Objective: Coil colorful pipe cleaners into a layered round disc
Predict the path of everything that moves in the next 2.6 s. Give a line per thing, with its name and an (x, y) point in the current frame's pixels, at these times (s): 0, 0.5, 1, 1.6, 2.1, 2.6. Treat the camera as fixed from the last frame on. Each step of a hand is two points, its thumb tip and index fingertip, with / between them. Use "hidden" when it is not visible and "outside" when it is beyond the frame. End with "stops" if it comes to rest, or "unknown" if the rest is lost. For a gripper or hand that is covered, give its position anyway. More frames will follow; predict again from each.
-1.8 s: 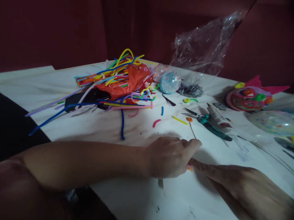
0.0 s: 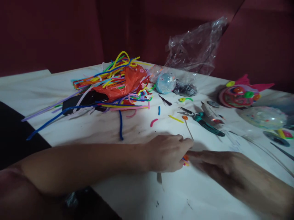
multicolored coiled pipe cleaner disc: (185, 160) (185, 158) (184, 155) stops
right hand: (201, 161)/(182, 157) (229, 171)/(207, 159) (222, 169)/(199, 156) (215, 175)/(198, 163) (216, 172)/(196, 169) (213, 174)/(196, 156)

